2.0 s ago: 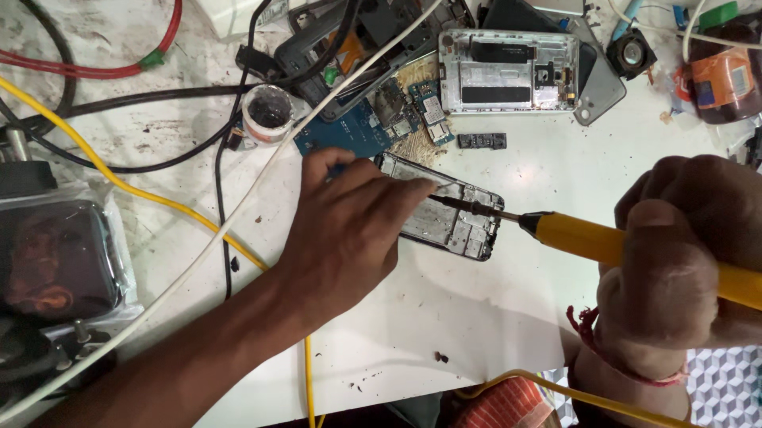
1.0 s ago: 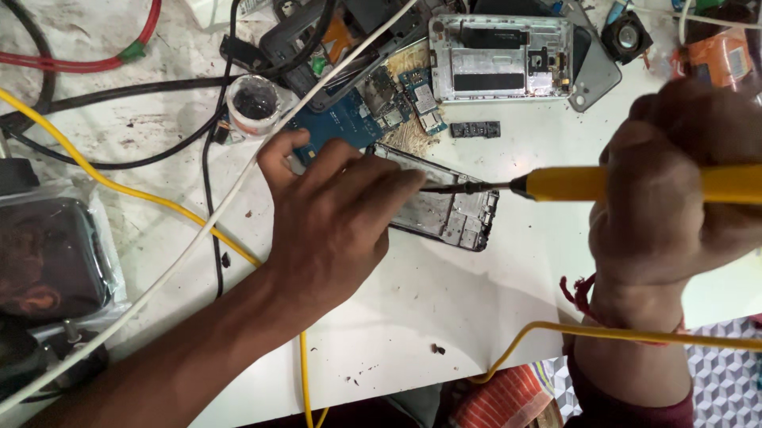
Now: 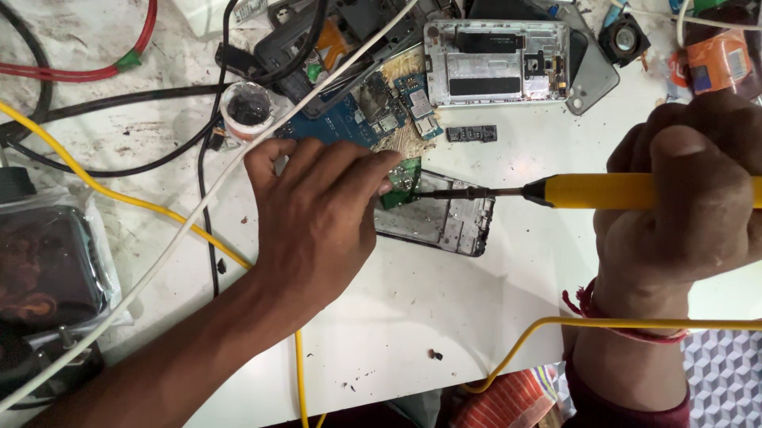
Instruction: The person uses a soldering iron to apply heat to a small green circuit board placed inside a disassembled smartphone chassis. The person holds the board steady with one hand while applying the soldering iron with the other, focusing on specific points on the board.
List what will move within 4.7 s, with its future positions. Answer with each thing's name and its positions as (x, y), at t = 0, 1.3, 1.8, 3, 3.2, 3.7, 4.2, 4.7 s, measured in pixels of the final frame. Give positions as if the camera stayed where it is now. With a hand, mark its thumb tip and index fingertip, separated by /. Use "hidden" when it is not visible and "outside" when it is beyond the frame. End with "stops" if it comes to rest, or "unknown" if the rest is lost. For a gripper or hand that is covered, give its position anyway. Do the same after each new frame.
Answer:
yellow soldering iron: (595, 191) (580, 170) (593, 161) (582, 157) (581, 137) (591, 120) (593, 116) (591, 113)
small green circuit board: (400, 182) (391, 199) (391, 192) (397, 187) (399, 188) (402, 188) (405, 194) (402, 202)
black-rimmed smartphone chassis: (429, 208) (418, 227) (425, 220) (425, 220) (425, 220) (428, 212) stops
left hand: (366, 182)/(394, 158) (352, 198)/(383, 179) (357, 190)/(383, 166) (375, 220)/(390, 163) (380, 222)/(389, 166) (392, 226)/(387, 167) (403, 227)/(388, 178) (405, 234)/(394, 180)
right hand: (684, 130)/(657, 163) (608, 149)/(620, 158) (641, 147)/(640, 140) (613, 128)/(627, 134) (625, 94)/(623, 118) (651, 52)/(639, 78) (679, 54)/(645, 92) (680, 43)/(640, 101)

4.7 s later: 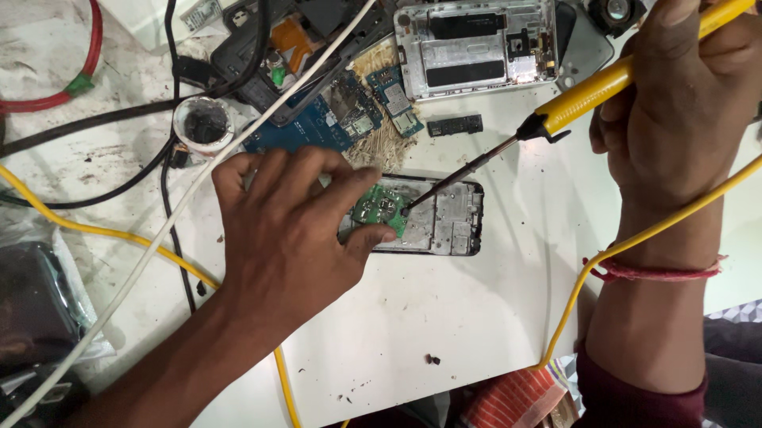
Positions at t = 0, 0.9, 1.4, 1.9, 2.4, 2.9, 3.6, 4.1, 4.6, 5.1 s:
yellow soldering iron: (581, 99) (545, 103) (564, 117) (538, 121) (549, 116) (557, 123) (561, 122) (597, 131) (603, 118) (587, 108)
small green circuit board: (383, 208) (395, 230) (396, 232) (396, 230) (386, 227) (389, 224) (385, 216) (393, 201) (392, 203) (386, 213)
black-rimmed smartphone chassis: (411, 214) (409, 229) (412, 235) (413, 232) (411, 231) (411, 231) (410, 223) (411, 203) (407, 204) (407, 208)
left hand: (389, 241)/(372, 185) (381, 236)/(375, 203) (341, 209)/(372, 198) (352, 254)/(386, 207) (348, 250)/(377, 198) (371, 257)/(382, 201) (380, 244)/(373, 193) (372, 232)/(363, 195) (375, 229)/(382, 170) (376, 236)/(370, 191)
right hand: (676, 13)/(636, 81) (599, 6)/(573, 91) (630, 11)/(599, 103) (588, 29)/(563, 110) (607, 35)/(583, 107) (619, 33)/(597, 110) (628, 43)/(608, 86) (716, 96)/(670, 113) (718, 41)/(665, 110) (682, 13)/(638, 85)

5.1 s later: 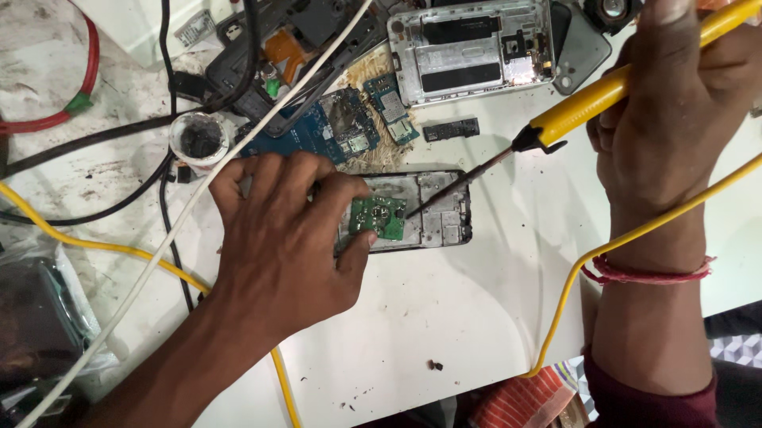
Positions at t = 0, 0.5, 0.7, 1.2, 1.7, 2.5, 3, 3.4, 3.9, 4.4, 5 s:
yellow soldering iron: (577, 108) (594, 98) (608, 115) (586, 175) (584, 233) (544, 333) (458, 404) (451, 403) (461, 402) (465, 401) (493, 352)
small green circuit board: (377, 218) (380, 218) (374, 217) (375, 220) (368, 225) (365, 232) (363, 234) (363, 234) (363, 236) (363, 238) (385, 215)
left hand: (368, 240)/(361, 196) (362, 235)/(358, 200) (361, 232)/(361, 195) (368, 244)/(358, 206) (374, 252)/(349, 212) (367, 256)/(349, 223) (362, 260)/(352, 224) (361, 262)/(352, 227) (359, 264)/(354, 230) (375, 294)/(358, 230) (374, 285)/(349, 241)
right hand: (669, 10)/(629, 83) (709, 34)/(647, 100) (729, 46)/(658, 101) (713, 121)/(674, 135) (669, 243)/(653, 237) (537, 377)/(576, 345) (480, 422)/(514, 391) (465, 417)/(494, 390) (472, 425)/(498, 399) (477, 417)/(500, 397) (482, 385)/(522, 381)

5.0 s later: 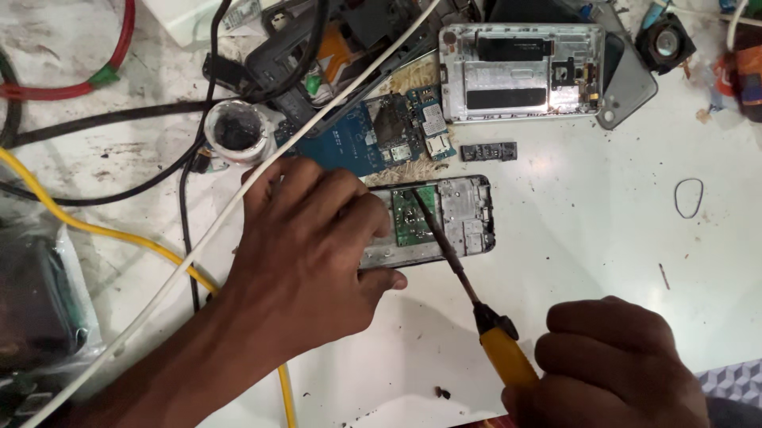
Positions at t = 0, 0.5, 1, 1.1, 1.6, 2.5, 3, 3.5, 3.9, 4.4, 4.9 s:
yellow soldering iron: (511, 364) (557, 343) (549, 349) (549, 349) (593, 307) (627, 186) (617, 153) (611, 142) (608, 139) (609, 140) (634, 145)
small green circuit board: (414, 215) (412, 214) (412, 215) (412, 216) (413, 214) (411, 208) (405, 208) (403, 208) stops
black-rimmed smartphone chassis: (423, 221) (423, 221) (423, 221) (423, 221) (423, 221) (418, 210) (409, 210) stops
left hand: (395, 286)/(377, 238) (403, 266)/(398, 231) (401, 272)/(397, 246) (400, 272)/(397, 246) (393, 269)/(390, 255) (390, 262)/(374, 252) (386, 258)/(374, 246) (385, 258)/(375, 242) (383, 261)/(375, 243) (382, 262)/(372, 244) (379, 253)/(371, 255)
right hand: (498, 396)/(539, 396) (541, 372)/(592, 375) (535, 377)/(592, 390) (538, 379)/(594, 388) (611, 335)/(631, 350) (710, 142)/(679, 186) (661, 100)/(663, 141) (644, 88)/(641, 133) (635, 87)/(635, 131) (640, 89)/(639, 141) (685, 91)/(670, 139)

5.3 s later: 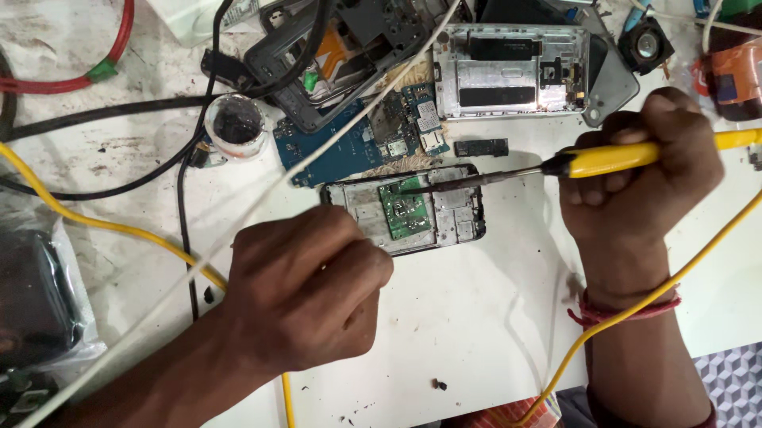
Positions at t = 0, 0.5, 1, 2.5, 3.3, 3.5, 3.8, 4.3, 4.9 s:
yellow soldering iron: (611, 158) (602, 172) (598, 173) (686, 323) (563, 198) (563, 187) stops
small green circuit board: (405, 208) (405, 208) (405, 208) (383, 239) (396, 244) (397, 244) (397, 243) (426, 243) (426, 243)
left hand: (357, 260)/(362, 275) (375, 238)/(373, 218) (406, 268)/(367, 169) (374, 254)/(351, 218) (400, 275)/(360, 222) (400, 271)/(354, 223) (396, 271)/(358, 222) (400, 279)/(382, 231) (390, 271)/(394, 242)
right hand: (661, 102)/(648, 153) (670, 117)/(654, 164) (669, 119)/(647, 167) (634, 347)/(669, 297) (591, 225)/(554, 169) (709, 154)/(687, 125) outside (621, 153)/(613, 148) (622, 149)/(604, 108)

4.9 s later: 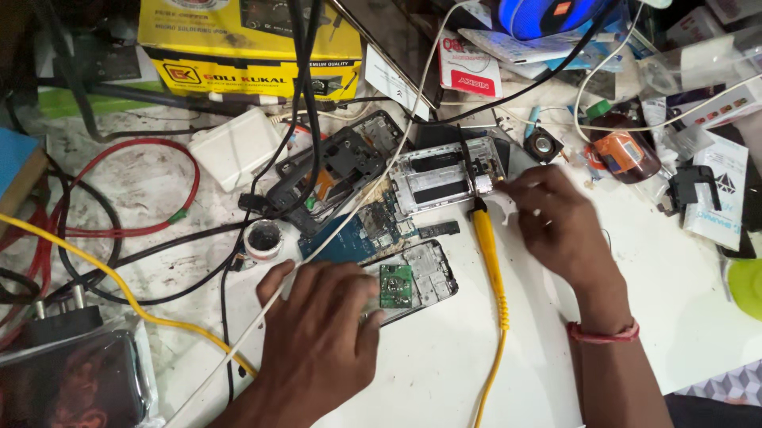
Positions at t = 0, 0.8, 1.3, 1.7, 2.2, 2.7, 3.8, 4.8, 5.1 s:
yellow soldering iron: (486, 241) (486, 257) (485, 266) (504, 250) (589, 226) (533, 216) (525, 225) (522, 227) (519, 228)
small black rectangular strip: (438, 229) (442, 238) (450, 244) stops
left hand: (375, 316)/(372, 291) (371, 309)/(368, 302) (371, 310)/(365, 305) (371, 309)/(367, 308) (393, 332)/(376, 276) (395, 332)/(381, 267) (394, 333)/(379, 277) (349, 293)/(354, 283) (345, 286)/(349, 273)
right hand: (523, 214)/(498, 191) (498, 251)/(467, 236) (494, 274)/(471, 266) (490, 261)/(493, 237) (660, 215)/(594, 230) (580, 190)/(531, 209) (569, 196)/(529, 220) (563, 198)/(526, 222) (561, 198)/(523, 222)

